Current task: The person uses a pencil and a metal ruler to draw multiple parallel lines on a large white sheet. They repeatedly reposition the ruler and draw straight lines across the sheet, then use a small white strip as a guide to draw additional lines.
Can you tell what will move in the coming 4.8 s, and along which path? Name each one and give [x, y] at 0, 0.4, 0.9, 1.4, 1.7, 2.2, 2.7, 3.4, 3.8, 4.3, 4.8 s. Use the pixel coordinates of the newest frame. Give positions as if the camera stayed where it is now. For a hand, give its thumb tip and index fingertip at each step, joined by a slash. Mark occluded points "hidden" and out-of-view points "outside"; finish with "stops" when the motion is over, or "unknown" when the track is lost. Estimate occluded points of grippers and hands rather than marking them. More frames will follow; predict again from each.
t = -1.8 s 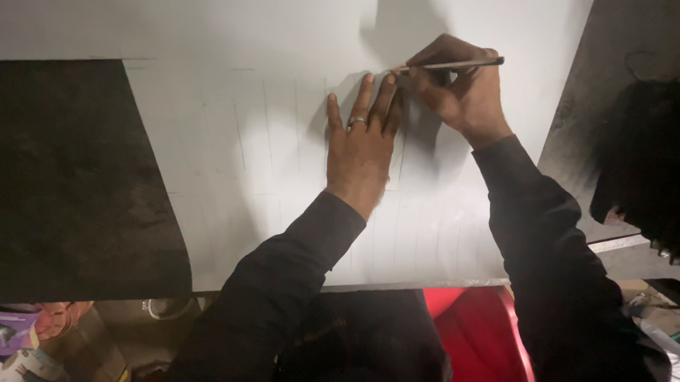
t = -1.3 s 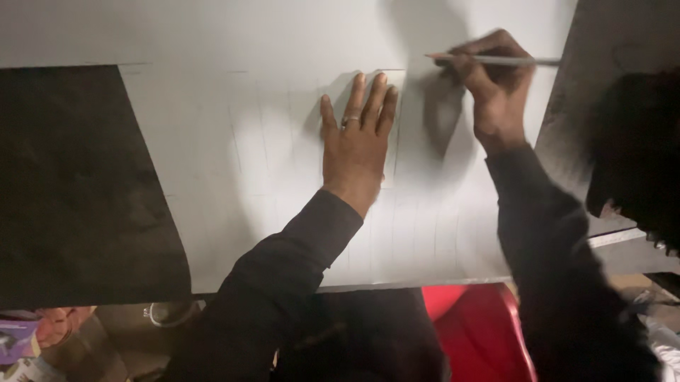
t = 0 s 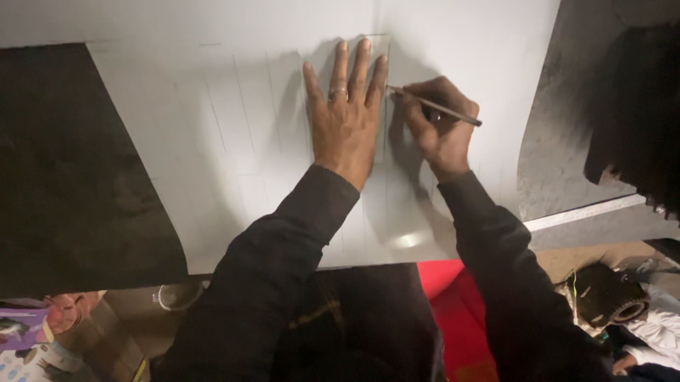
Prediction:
dark pencil: [435, 105] [430, 166] [524, 183] [520, 209] [466, 187] [424, 163] stops
small white strip: [380, 101] [382, 101] [385, 100] [388, 101] [395, 96] [396, 112] [391, 121] [392, 117] [392, 115] stops
left hand: [359, 120]/[383, 56] [362, 114]/[386, 51] [375, 153]/[387, 55] [380, 151]/[389, 57] [387, 151]/[399, 59] [391, 149]/[396, 73] [388, 149]/[387, 85] [387, 142]/[391, 80] [349, 105]/[391, 78] [347, 102]/[391, 76] [345, 99]/[388, 68]
right hand: [410, 96]/[409, 92] [405, 155]/[407, 149] [518, 164]/[512, 151] [513, 194]/[509, 177] [440, 182]/[453, 159] [391, 169]/[403, 144] stops

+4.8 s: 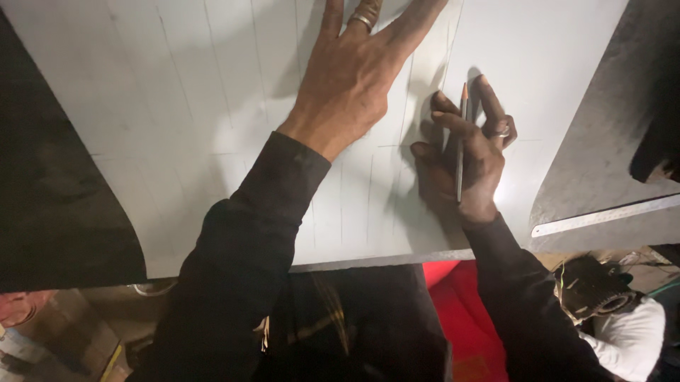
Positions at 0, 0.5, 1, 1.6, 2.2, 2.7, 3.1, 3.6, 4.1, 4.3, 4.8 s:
dark pencil: [461, 143] [459, 143] [457, 143] [457, 142] [457, 144] [458, 142] [456, 143] [455, 142] [454, 142] [458, 141] [562, 149]
small white strip: [427, 66] [432, 62] [430, 60] [429, 59] [429, 60] [429, 58] [426, 59] [424, 59] [427, 57] [434, 51] [443, 54]
left hand: [364, 48]/outside [422, 83]/[428, 32] [420, 87]/[429, 31] [417, 87]/[428, 31] [418, 85]/[422, 36] [413, 86]/[420, 36] [411, 86]/[420, 37] [415, 85]/[422, 31] [415, 86]/[421, 27] [407, 73]/[428, 11] [432, 118]/[452, 5]
right hand: [413, 145]/[435, 117] [416, 146]/[435, 116] [413, 143]/[433, 116] [413, 147]/[429, 117] [415, 143]/[431, 118] [415, 142]/[429, 121] [412, 145]/[427, 121] [412, 146]/[426, 123] [416, 147]/[424, 124] [419, 144]/[427, 121] [561, 127]/[535, 114]

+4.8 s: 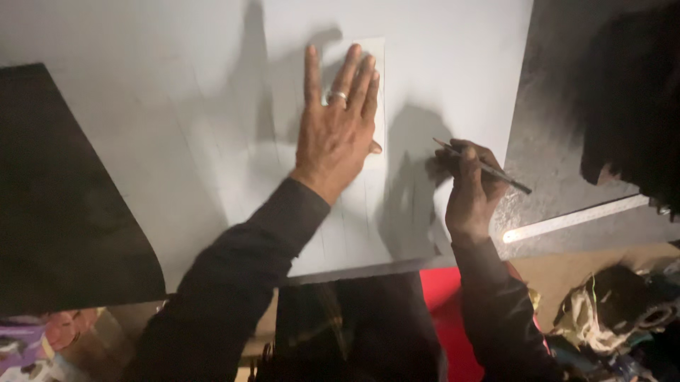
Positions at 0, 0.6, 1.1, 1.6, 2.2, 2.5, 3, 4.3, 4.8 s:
dark pencil: [482, 166] [439, 85] [431, 74] [426, 110] [420, 189] [424, 183] [432, 91] [424, 36] [422, 39]
left hand: [379, 150]/[376, 71] [380, 150]/[378, 70] [371, 144]/[375, 77] [358, 118]/[374, 71] [372, 146]/[374, 69] [379, 146]/[378, 65] [381, 149]/[381, 73] [386, 154]/[387, 82] [385, 152]/[387, 82]
right hand: [475, 149]/[462, 140] [408, 70]/[411, 65] [400, 59]/[403, 56] [399, 92]/[399, 91] [397, 174]/[399, 166] [399, 167]/[400, 161] [405, 78]/[406, 77] [389, 43]/[389, 40] [389, 46]/[390, 42]

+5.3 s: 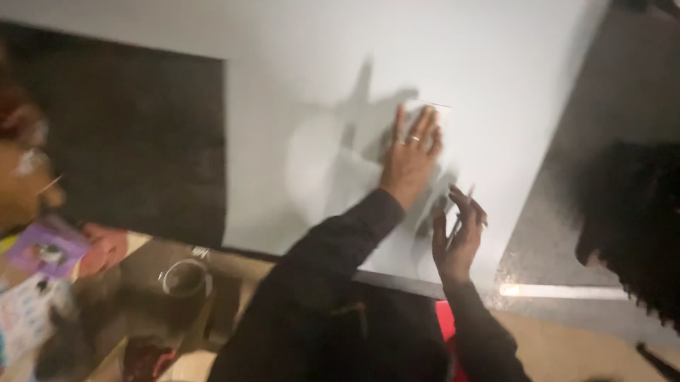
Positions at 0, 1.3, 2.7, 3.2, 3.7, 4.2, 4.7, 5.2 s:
dark pencil: [460, 218] [468, 282] [483, 300] [379, 318] [380, 266] [375, 271] [355, 245] outside
small white strip: [436, 138] [473, 196] stops
left hand: [435, 159]/[443, 120] [242, 164]/[225, 136] [265, 200]/[262, 175] [339, 255]/[349, 246] [284, 301]/[340, 195] [283, 299]/[364, 233] [284, 262]/[352, 252] [336, 295]/[350, 275]
right hand: [440, 215]/[451, 195] [460, 263]/[481, 248] [477, 283]/[458, 245] [369, 320]/[338, 250] [345, 252]/[363, 216] [327, 260]/[336, 232] [338, 263]/[355, 215] outside/[338, 285]

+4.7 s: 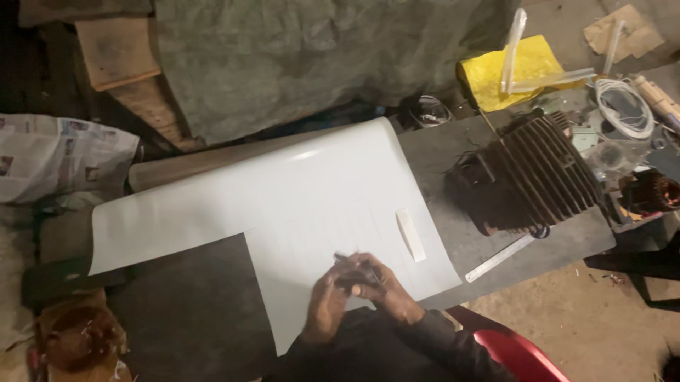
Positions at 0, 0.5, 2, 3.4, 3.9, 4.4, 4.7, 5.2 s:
dark pencil: [359, 272] [380, 275] [453, 306] [503, 326] [518, 316] [533, 322] stops
left hand: [330, 276]/[356, 264] [364, 296]/[365, 287] [262, 296]/[256, 268] [293, 286]/[293, 255] [294, 284]/[291, 256] [306, 281]/[305, 251] [307, 274]/[307, 246] [326, 271]/[326, 240]
right hand: [356, 282]/[352, 260] [388, 285]/[352, 258] [433, 293]/[429, 287] [484, 310]/[473, 305] [499, 306]/[488, 299] [512, 303]/[501, 300] stops

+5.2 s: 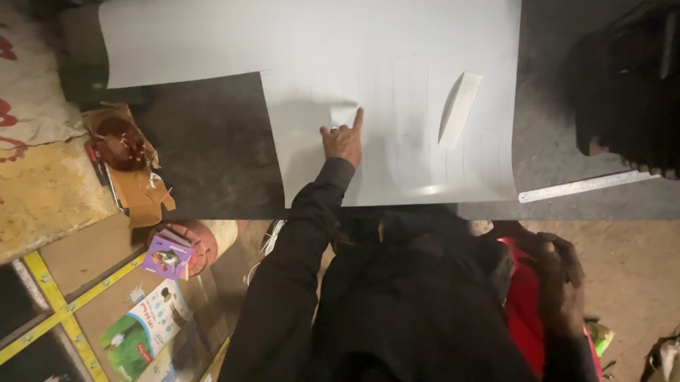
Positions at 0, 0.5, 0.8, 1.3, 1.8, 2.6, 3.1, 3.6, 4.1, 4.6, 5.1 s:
dark pencil: [562, 267] [571, 260] [576, 260] [579, 255] hidden hidden hidden [398, 247] [380, 309] [400, 286] [421, 263]
small white strip: [460, 109] [460, 109] [460, 109] [460, 109] [460, 109] [460, 101] [430, 160] [306, 208] [293, 248] [284, 246] [251, 233]
left hand: [353, 135]/[362, 99] [369, 130]/[379, 96] [374, 133]/[386, 100] [387, 128]/[403, 97] [417, 128]/[422, 92] [463, 105]/[449, 98] [424, 163]/[418, 160] [315, 221]/[313, 214] [306, 239]/[302, 237] [298, 248]/[297, 236] [258, 233]/[262, 224]
right hand: [551, 246]/[539, 234] [561, 240]/[548, 227] [563, 239]/[551, 228] [566, 233]/[550, 223] [554, 210]/[538, 201] [515, 228]/[502, 219] [489, 172]/[483, 165] [384, 238]/[383, 227] [362, 303]/[376, 284] [373, 296]/[385, 262] [403, 266]/[399, 260]

